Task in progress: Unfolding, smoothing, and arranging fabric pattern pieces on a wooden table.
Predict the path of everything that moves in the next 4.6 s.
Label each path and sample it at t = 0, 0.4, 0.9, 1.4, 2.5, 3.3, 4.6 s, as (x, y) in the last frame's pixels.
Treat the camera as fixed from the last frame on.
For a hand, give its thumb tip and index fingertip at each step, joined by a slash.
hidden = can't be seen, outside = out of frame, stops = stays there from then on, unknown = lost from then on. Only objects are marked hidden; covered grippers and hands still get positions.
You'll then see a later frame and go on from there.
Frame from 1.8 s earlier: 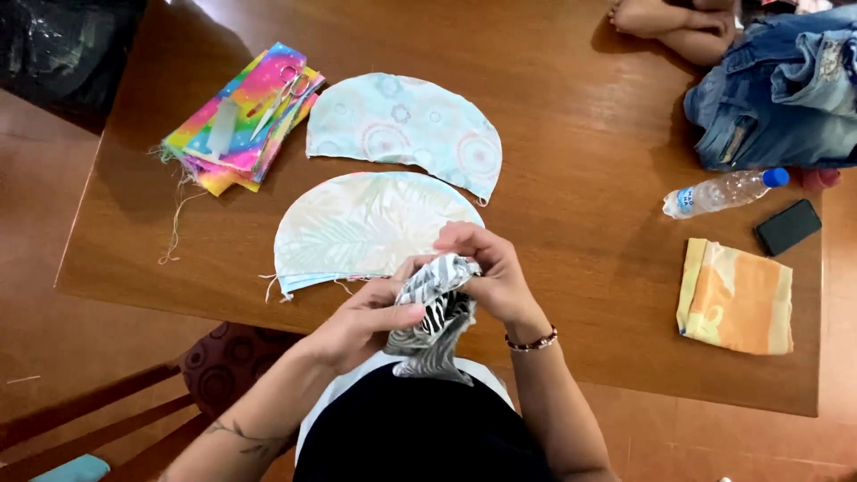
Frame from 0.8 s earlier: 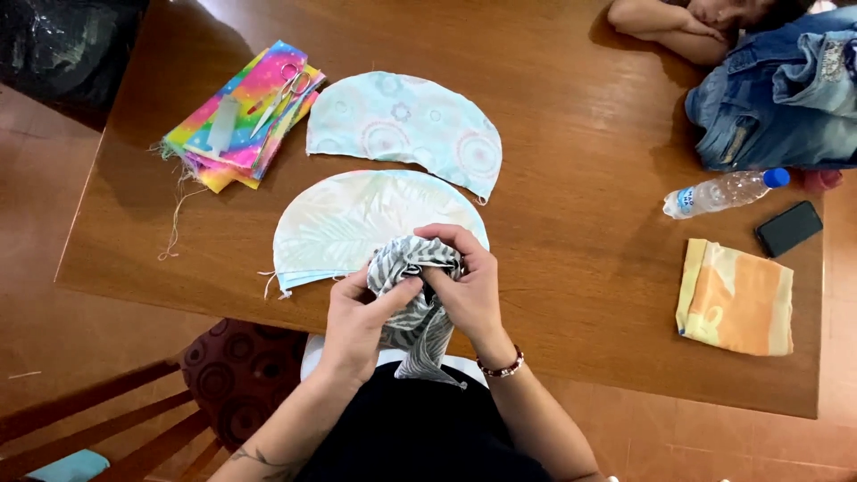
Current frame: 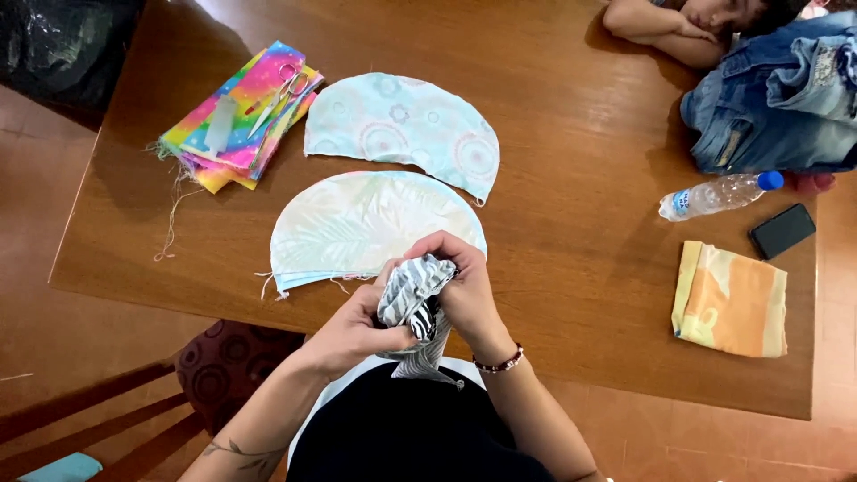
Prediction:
zebra-print fabric piece: (418, 305) (423, 302) (429, 296) (427, 273) (401, 291) (419, 304) (417, 271)
left hand: (418, 339)/(428, 324) (415, 296)/(424, 299) (425, 291)/(437, 253) (450, 284)/(459, 266) (401, 332)/(404, 270) (412, 265)/(405, 280) (375, 241)/(370, 219)
right hand: (406, 270)/(408, 256) (432, 277)/(441, 210) (448, 301)/(446, 276) (437, 305)/(436, 307) (454, 285)/(448, 260) (436, 291)/(437, 287) (483, 281)/(479, 285)

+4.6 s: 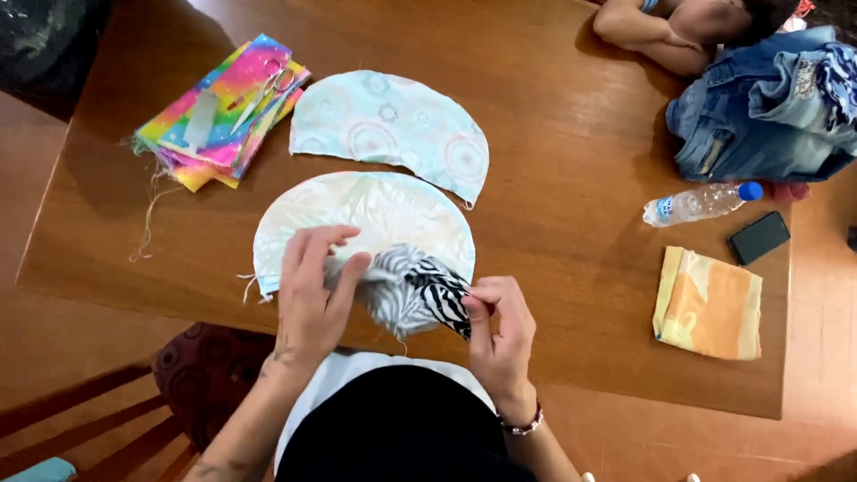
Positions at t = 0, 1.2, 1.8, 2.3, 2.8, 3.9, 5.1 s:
zebra-print fabric piece: (406, 287) (414, 312) (418, 328) (406, 304) (417, 339) (392, 300) (419, 302)
left hand: (363, 256)/(358, 233) (397, 284)/(413, 283) (403, 295)/(416, 300) (386, 281)/(387, 275) (398, 308)/(391, 309) (376, 267)/(373, 266) (419, 330)/(406, 307)
right hand: (472, 297)/(468, 301) (421, 312)/(434, 287) (442, 313)/(445, 314) (444, 298)/(462, 298) (463, 305)/(475, 305) (431, 293)/(410, 289) (450, 309)/(463, 309)

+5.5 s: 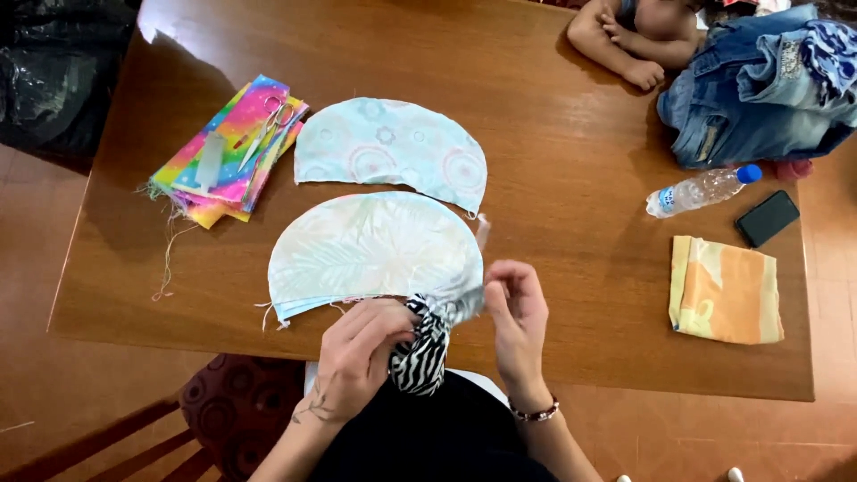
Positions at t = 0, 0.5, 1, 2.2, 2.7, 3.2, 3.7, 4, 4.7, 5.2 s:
zebra-print fabric piece: (426, 337) (438, 326) (434, 350) (411, 298) (404, 322) (420, 332) (420, 316) (418, 293) (426, 291) (426, 336)
left hand: (406, 326)/(408, 332) (418, 328)/(427, 335) (404, 367)/(417, 372) (414, 315)/(415, 316) (347, 291)/(357, 310) (442, 385)/(433, 376) (409, 321)/(406, 306) (429, 324)/(406, 331) (415, 302)/(416, 302) (397, 336)/(415, 295)
right hand: (492, 282)/(490, 275) (452, 319)/(458, 313) (459, 324)/(472, 317) (435, 316)/(456, 291) (457, 316)/(502, 329) (460, 332)/(436, 315) (438, 340)/(438, 334) (415, 341)/(441, 310) (429, 301)/(423, 282) (423, 352)/(449, 355)

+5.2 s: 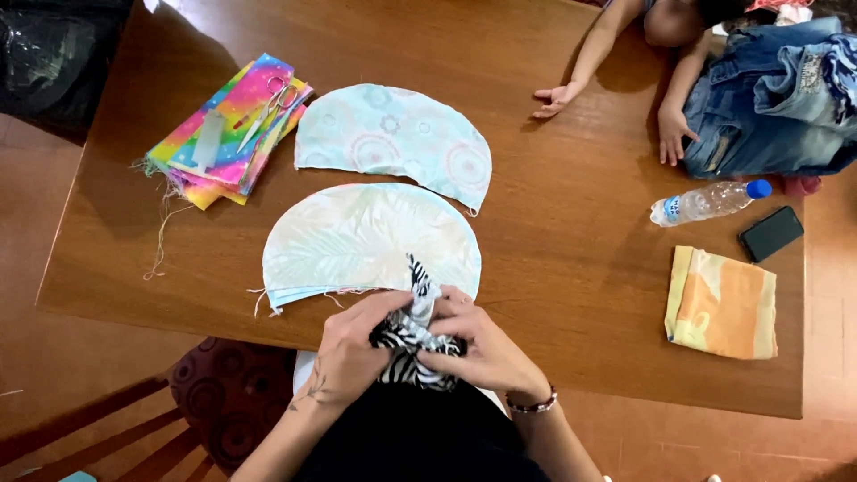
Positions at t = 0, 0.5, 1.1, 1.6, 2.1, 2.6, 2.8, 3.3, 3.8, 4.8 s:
zebra-print fabric piece: (416, 337) (420, 374) (404, 374) (415, 315) (419, 312) (389, 287) (382, 260) (410, 259) (412, 266) (399, 315)
left hand: (387, 335)/(409, 295) (402, 370)/(392, 363) (376, 351)/(392, 264) (414, 370)/(387, 264) (386, 355)/(359, 250) (315, 280)/(302, 267) (317, 249)/(304, 232) (390, 276)/(383, 271) (389, 275)/(394, 293) (401, 287)/(394, 288)
right hand: (412, 355)/(439, 359) (429, 375)/(452, 357) (414, 313)/(411, 314) (451, 307)/(455, 285) (484, 281)/(469, 274) (496, 276)/(486, 265) (465, 292)/(462, 279) (446, 293)/(494, 262) (453, 280)/(453, 278) (422, 300)/(431, 270)

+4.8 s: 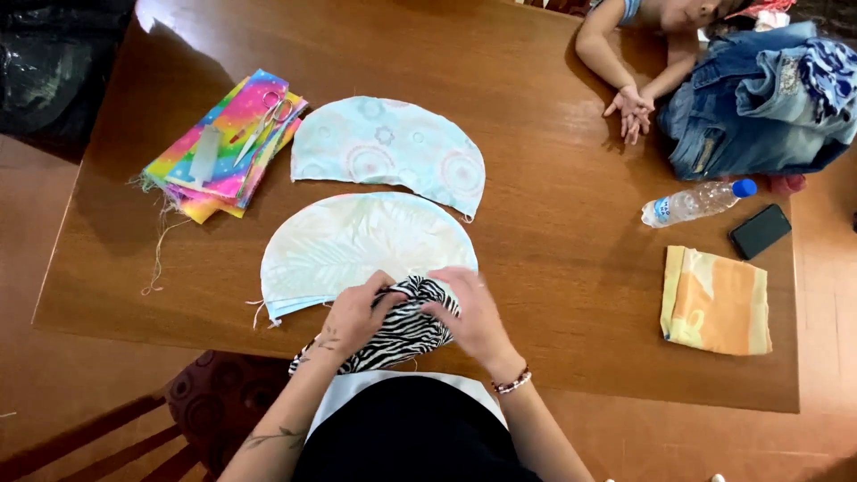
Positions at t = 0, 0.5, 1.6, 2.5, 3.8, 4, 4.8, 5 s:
zebra-print fabric piece: (399, 321) (395, 324) (420, 295) (441, 273) (447, 274) (463, 263) (457, 263) (403, 259)
left hand: (400, 294)/(393, 295) (399, 300)/(390, 266) (389, 326)/(382, 330) (405, 298)/(403, 284) (406, 296)/(409, 302) (380, 290)/(389, 290) (392, 296)/(388, 296) (366, 292)/(369, 284)
right hand: (421, 306)/(429, 276) (421, 305)/(413, 288) (451, 290)/(453, 276) (449, 295)/(449, 302) (454, 266)/(438, 267) (467, 260)/(482, 252) (470, 253)/(482, 252) (423, 318)/(433, 291)

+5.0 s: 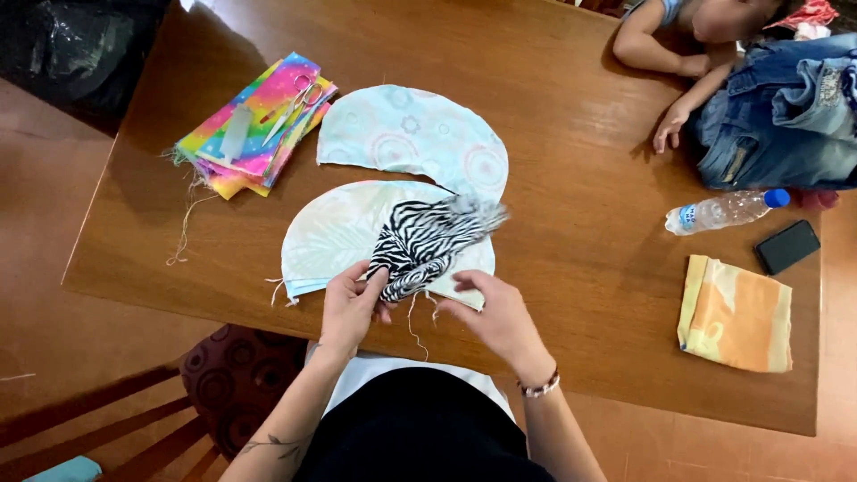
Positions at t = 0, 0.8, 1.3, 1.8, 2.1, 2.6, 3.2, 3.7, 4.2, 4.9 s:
zebra-print fabric piece: (423, 244) (415, 319) (426, 284) (417, 316) (388, 273) (408, 285) (407, 347) (410, 316) (416, 306) (442, 288)
left hand: (384, 273)/(388, 266) (402, 307)/(414, 296) (410, 315)/(417, 308) (404, 317)/(421, 310) (397, 316)/(409, 288) (399, 312)/(412, 297) (408, 320)/(403, 311) (417, 333)/(411, 312) (415, 322)/(421, 309) (445, 293)/(439, 290)
right hand: (440, 303)/(452, 277) (431, 301)/(416, 292) (434, 303)/(426, 288) (420, 325)/(416, 320) (417, 314)/(405, 319) (443, 305)/(436, 303) (459, 311)/(452, 307) (442, 324)/(435, 314) (467, 313)/(442, 301) (432, 300)/(442, 284)

